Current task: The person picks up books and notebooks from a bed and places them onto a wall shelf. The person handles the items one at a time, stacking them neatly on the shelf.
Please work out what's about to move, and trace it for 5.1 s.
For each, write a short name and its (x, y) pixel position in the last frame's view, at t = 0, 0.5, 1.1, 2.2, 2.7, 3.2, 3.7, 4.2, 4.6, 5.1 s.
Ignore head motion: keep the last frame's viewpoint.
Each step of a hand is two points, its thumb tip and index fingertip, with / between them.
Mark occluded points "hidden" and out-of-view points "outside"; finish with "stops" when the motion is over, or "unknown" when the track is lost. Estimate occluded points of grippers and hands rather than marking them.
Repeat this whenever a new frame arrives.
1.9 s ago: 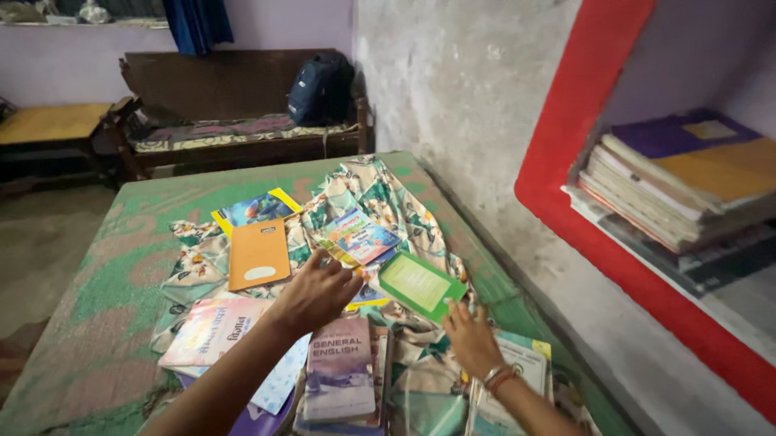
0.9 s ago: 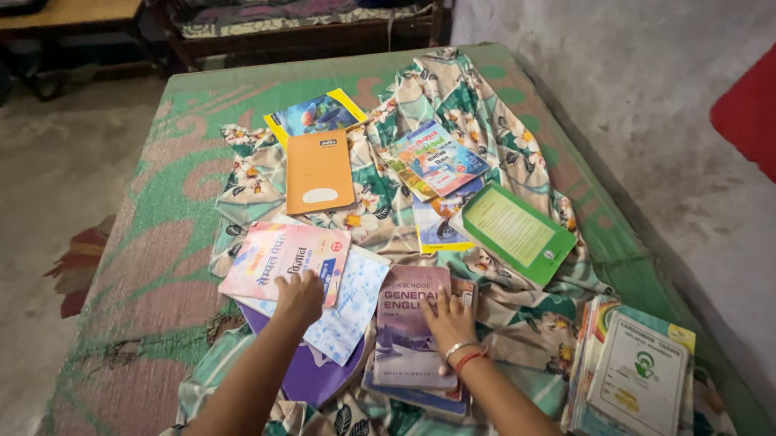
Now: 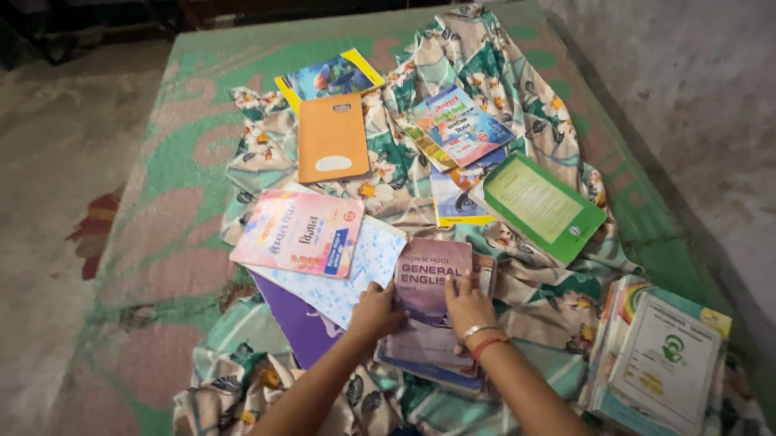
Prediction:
purple notebook with badminton player: (306, 325) (306, 325) (305, 313) (270, 273) (254, 272) (254, 272) (254, 272) (254, 272) (254, 272) (272, 269)
pink sample papers booklet: (299, 233) (299, 233) (299, 231) (297, 210) (294, 210) (300, 211) (305, 181) (389, 168) (393, 173) (393, 173)
white and blue patterned notebook: (346, 269) (346, 269) (347, 268) (314, 263) (314, 267) (327, 261) (328, 242) (375, 217) (381, 230) (381, 230)
Adani Digital Literacy handbook: hidden hidden hidden (366, 243) (364, 242) (374, 238) (355, 268) (417, 234) (444, 221) (444, 221)
left hand: (406, 315)/(394, 287) (402, 317)/(397, 283) (366, 351)/(370, 290) (283, 355)/(305, 299) (294, 291)/(265, 297) (292, 279)/(287, 281) (289, 254)/(275, 230) (342, 243)/(332, 228) (281, 292)/(253, 286) (269, 312)/(226, 310)
right hand: (455, 346)/(448, 277) (432, 329)/(454, 265) (446, 320)/(449, 283) (441, 323)/(452, 273) (446, 304)/(453, 277) (447, 323)/(459, 280) (446, 319)/(460, 276) (444, 319)/(456, 274) (449, 278)/(457, 247) (447, 284)/(458, 245)

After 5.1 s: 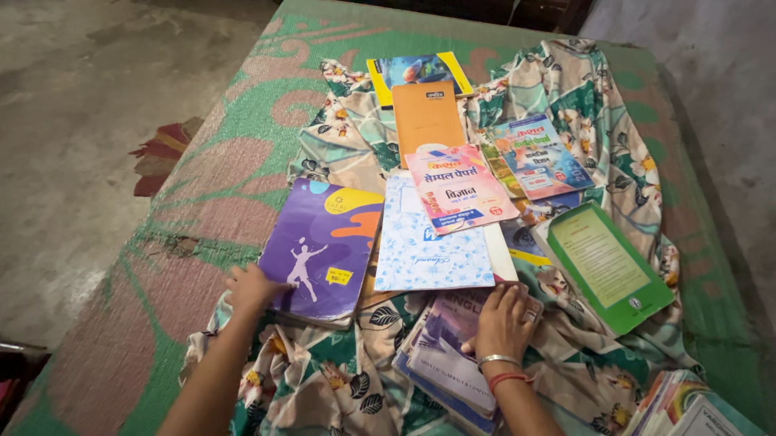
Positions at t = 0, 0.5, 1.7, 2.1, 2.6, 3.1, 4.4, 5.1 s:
purple notebook with badminton player: (320, 251) (322, 251) (288, 287) (288, 287) (288, 287) (288, 287) (320, 244) (330, 251)
left hand: (295, 286)/(255, 271) (292, 286)/(255, 269) (341, 308)/(325, 283) (343, 308)/(330, 293) (340, 315)/(326, 289) (342, 303)/(327, 280) (294, 292)/(254, 270) (296, 263)/(297, 266)
right hand: (482, 318)/(506, 283) (471, 343)/(497, 306) (394, 361)/(389, 333) (397, 365)/(391, 337) (395, 374)/(388, 342) (402, 354)/(407, 315) (455, 373)/(483, 290) (450, 379)/(480, 302)

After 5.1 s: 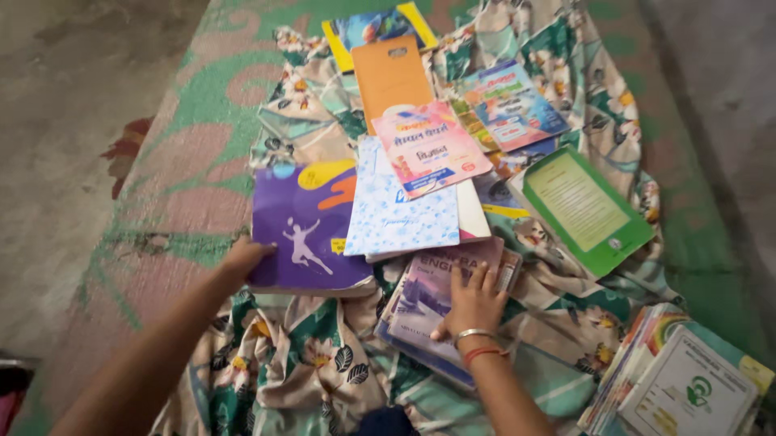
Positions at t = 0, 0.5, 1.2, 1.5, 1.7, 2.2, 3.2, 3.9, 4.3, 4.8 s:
purple notebook with badminton player: (309, 226) (356, 133) hidden hidden hidden hidden hidden hidden hidden hidden
left hand: (275, 242)/(277, 245) (314, 139)/(300, 110) unknown
right hand: (434, 336)/(458, 260) (482, 317)/(504, 277) unknown

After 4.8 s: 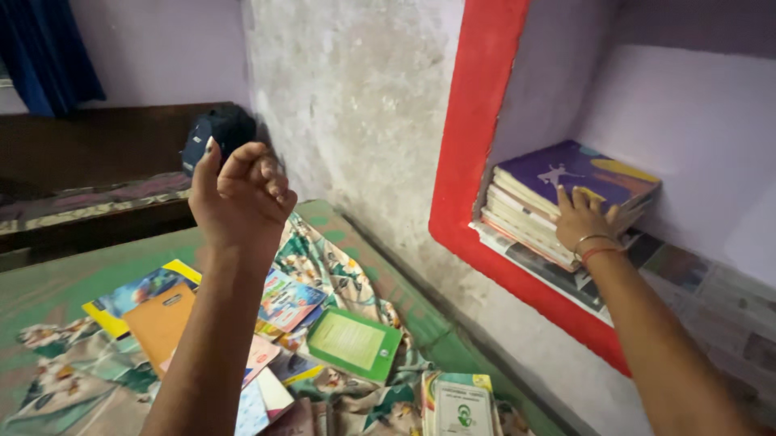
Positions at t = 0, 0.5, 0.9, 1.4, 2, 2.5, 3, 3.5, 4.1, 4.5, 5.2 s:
purple notebook with badminton player: (577, 177) (527, 176) stops
white and blue patterned notebook: (251, 409) (251, 409) (251, 409) (251, 409) (142, 393) outside outside outside stops
Adani Digital Literacy handbook: (275, 394) (275, 394) (275, 394) (275, 394) (269, 399) outside outside outside outside outside (236, 267)
left hand: (212, 151)/(260, 155) (176, 359)/(128, 317) (125, 386)/(105, 340) outside/(160, 430) outside/(221, 425) outside outside outside outside (52, 434)/outside (144, 270)/(161, 281)
right hand: (555, 216)/(562, 188) (447, 324)/(458, 293) outside/(338, 409) outside/(297, 415) outside/(308, 410) outside/(306, 407) outside/(308, 407) outside/(314, 409) outside/(312, 406) outside/(316, 418) (364, 362)/(369, 372)

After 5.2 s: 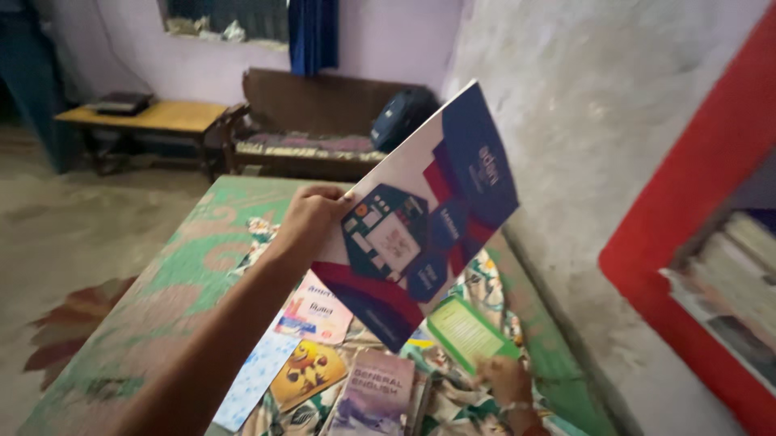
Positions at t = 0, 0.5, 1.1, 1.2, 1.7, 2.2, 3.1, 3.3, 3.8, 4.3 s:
Adani Digital Literacy handbook: (418, 218) (632, 163) outside outside outside outside outside outside outside outside
left hand: (351, 194)/(358, 208) (435, 137)/(447, 140) (566, 235)/(579, 238) (609, 204)/(628, 209) (713, 126)/(753, 131) (612, 156)/(631, 167) (579, 165)/(598, 176) (569, 164)/(587, 177) (449, 266)/(427, 257) (268, 332)/(258, 310)
right hand: (481, 358)/(482, 370) (675, 256)/(638, 223) outside outside outside outside outside outside (735, 351)/(769, 311) (521, 328)/(537, 283)

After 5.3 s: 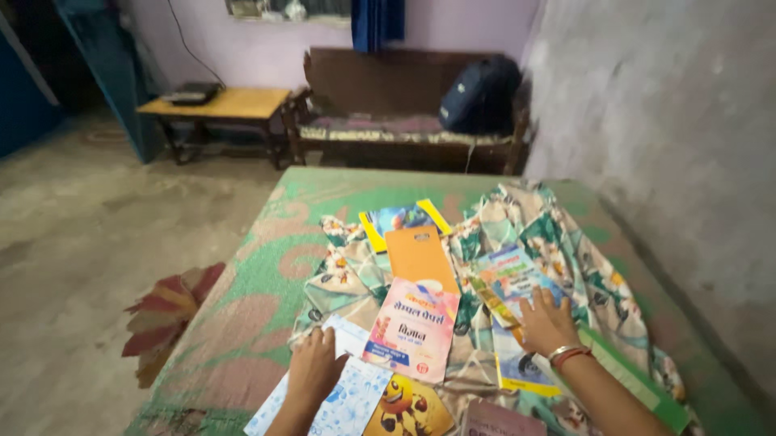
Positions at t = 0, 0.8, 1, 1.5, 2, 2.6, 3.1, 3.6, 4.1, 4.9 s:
pink sample papers booklet: (412, 329) (421, 319) (425, 323) (338, 365) (326, 367) (333, 376) (338, 380) (327, 369) (279, 305) (306, 341)
white and blue patterned notebook: (333, 394) (333, 394) (333, 394) (333, 394) (333, 394) (342, 390) (341, 395) (334, 381) (295, 288) (346, 339)
orange cartoon notebook: (409, 409) (409, 409) (409, 409) (409, 409) (409, 409) (409, 409) (409, 409) (409, 409) (409, 409) (402, 379)
left hand: (348, 357)/(332, 332) (401, 354)/(375, 335) (400, 356)/(385, 344) (292, 390)/(292, 385) (369, 395)/(346, 361) (365, 404)/(372, 379) (368, 419)/(362, 408) (348, 403)/(355, 380) (287, 348)/(288, 325) (394, 398)/(361, 379)
right hand: (521, 329)/(525, 301) (557, 388)/(555, 350) (551, 377)/(547, 346) (472, 400)/(484, 367) (461, 415)/(462, 392) (467, 412)/(466, 393) (467, 413)/(466, 393) (469, 413)/(469, 394) (468, 414)/(469, 392) (465, 399)/(467, 377)

